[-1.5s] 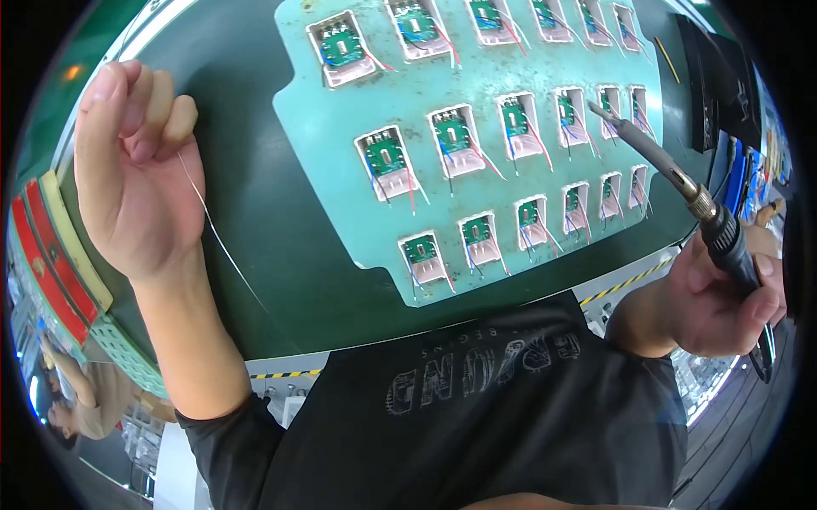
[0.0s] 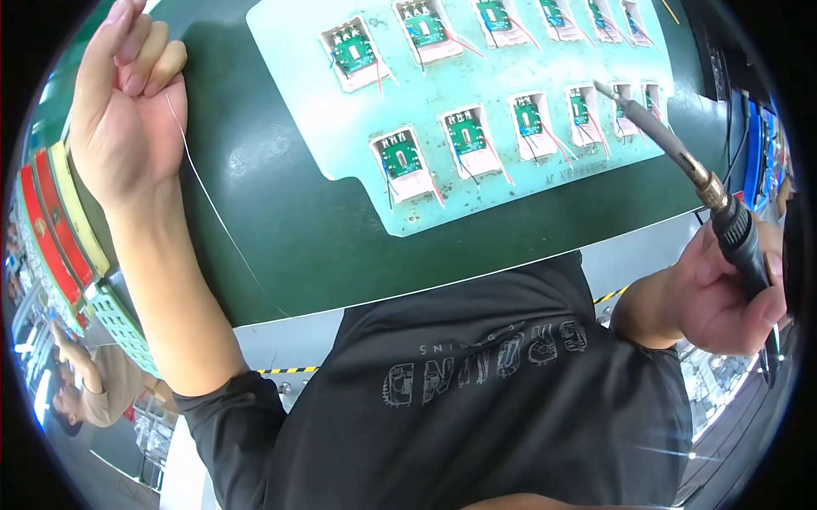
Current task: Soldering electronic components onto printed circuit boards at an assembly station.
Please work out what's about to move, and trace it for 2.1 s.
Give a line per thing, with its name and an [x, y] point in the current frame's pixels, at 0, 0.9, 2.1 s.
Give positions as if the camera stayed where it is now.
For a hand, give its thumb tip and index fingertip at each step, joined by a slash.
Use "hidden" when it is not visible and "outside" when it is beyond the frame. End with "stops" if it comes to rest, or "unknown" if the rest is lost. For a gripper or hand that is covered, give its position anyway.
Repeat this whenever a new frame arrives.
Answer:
soldering iron with black handle: [725, 214] [699, 227] [672, 226]
right hand: [772, 323]/[756, 268] [742, 333]/[751, 271] [675, 371]/[724, 299]

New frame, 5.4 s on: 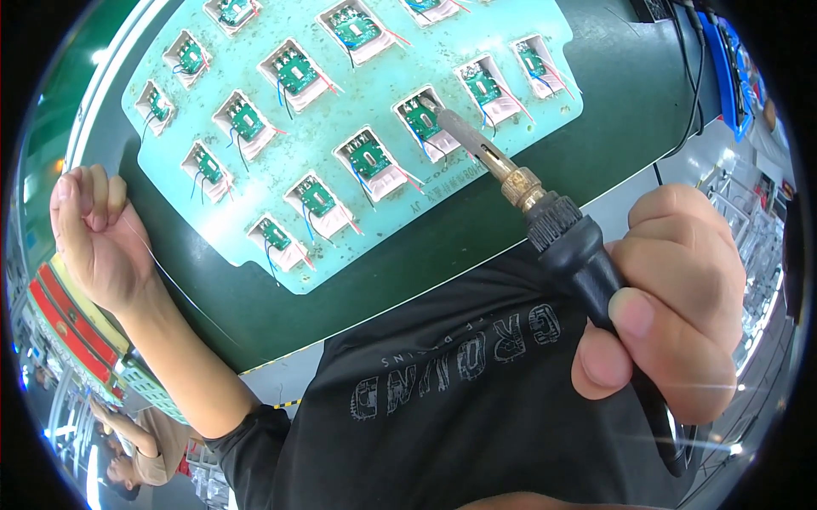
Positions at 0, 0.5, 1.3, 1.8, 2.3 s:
soldering iron with black handle: hidden [562, 237] [714, 188] [578, 234] [555, 224]

